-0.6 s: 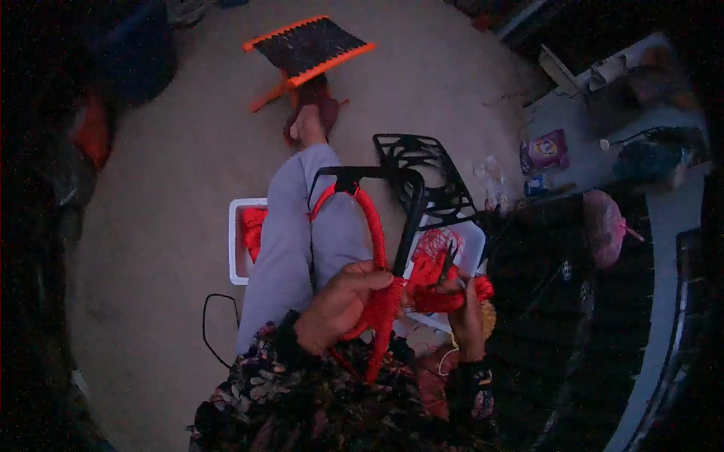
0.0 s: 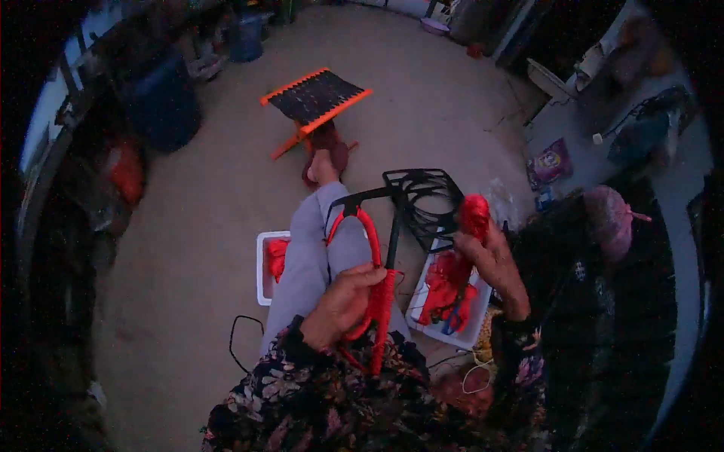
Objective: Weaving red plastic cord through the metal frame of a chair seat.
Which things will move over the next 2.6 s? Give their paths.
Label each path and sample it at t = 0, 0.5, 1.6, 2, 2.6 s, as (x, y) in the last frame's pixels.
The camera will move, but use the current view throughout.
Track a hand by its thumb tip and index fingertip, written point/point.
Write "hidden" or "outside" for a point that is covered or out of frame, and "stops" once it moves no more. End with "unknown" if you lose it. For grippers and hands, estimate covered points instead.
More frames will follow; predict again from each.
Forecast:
black seat frame partly wrapped in red cord: (371, 269) (371, 281) (352, 271) (361, 273) (359, 274)
bundle of red plastic cord: (473, 224) (377, 189) (284, 272) (338, 273) (511, 229)
left hand: (377, 271)/(386, 270) (333, 241)/(326, 214) (291, 281)/(294, 275) (350, 282)/(344, 276) (351, 271)/(360, 274)
right hand: (460, 240)/(461, 217) (357, 209)/(344, 189) (346, 277)/(344, 260) (347, 281)/(345, 256) (564, 206)/(549, 205)

